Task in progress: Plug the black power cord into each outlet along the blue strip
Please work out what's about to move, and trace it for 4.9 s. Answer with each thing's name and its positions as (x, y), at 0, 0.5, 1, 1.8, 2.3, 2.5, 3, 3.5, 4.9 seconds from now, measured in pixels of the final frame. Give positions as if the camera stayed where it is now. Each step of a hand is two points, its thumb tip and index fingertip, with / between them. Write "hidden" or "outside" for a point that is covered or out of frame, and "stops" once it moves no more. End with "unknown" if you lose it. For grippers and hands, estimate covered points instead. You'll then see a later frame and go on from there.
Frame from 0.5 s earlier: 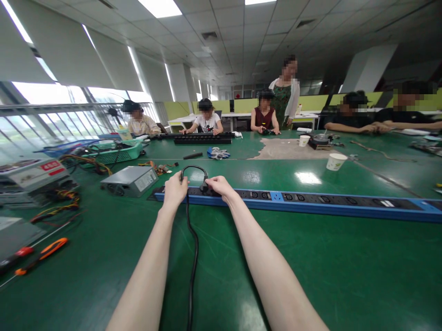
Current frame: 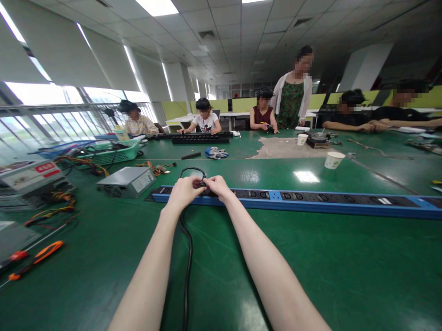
black power cord: (188, 234) (189, 232) (188, 235) (188, 234) (190, 237) (189, 237) (188, 236) (189, 236) (210, 250)
left hand: (207, 188)/(205, 183) (205, 185)/(203, 182) (203, 187)/(202, 185) (191, 193)/(196, 188) (191, 193)/(196, 190) (191, 193)/(195, 190) (190, 194)/(196, 191) (192, 194)/(199, 189) (254, 180)/(253, 184)
right hand: (204, 179)/(206, 188) (199, 181)/(202, 184) (196, 182)/(201, 184) (195, 182)/(202, 183) (198, 182)/(204, 181) (200, 182)/(204, 181) (210, 179)/(214, 180) (205, 181)/(212, 182) (256, 165)/(252, 169)

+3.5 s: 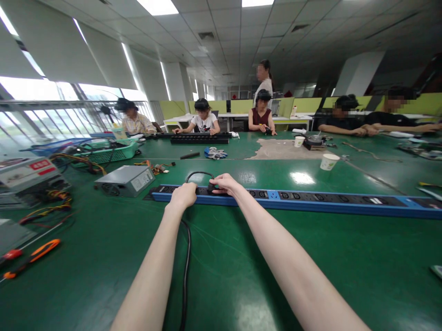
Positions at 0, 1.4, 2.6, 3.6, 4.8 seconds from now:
black power cord: (189, 234) (212, 246) (205, 241) (239, 232) (276, 265)
left hand: (192, 192)/(199, 188) (255, 179)/(253, 183) (227, 197)/(229, 195) (231, 199)/(231, 195) (282, 230)/(272, 234)
right hand: (206, 180)/(212, 181) (255, 165)/(252, 169) (239, 189)/(240, 185) (281, 189)/(283, 188) (278, 192)/(277, 189)

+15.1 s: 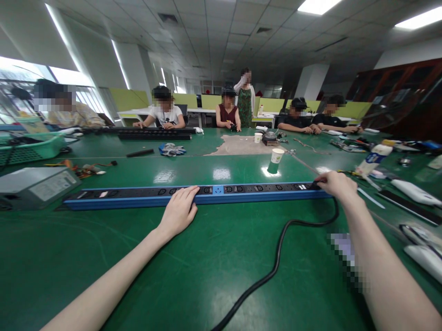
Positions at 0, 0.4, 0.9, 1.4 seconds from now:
black power cord: (280, 243) (280, 241) (285, 237) (299, 244)
right hand: (318, 183)/(317, 180) (319, 183)/(319, 180) (329, 170)/(332, 168) (331, 181)/(331, 179)

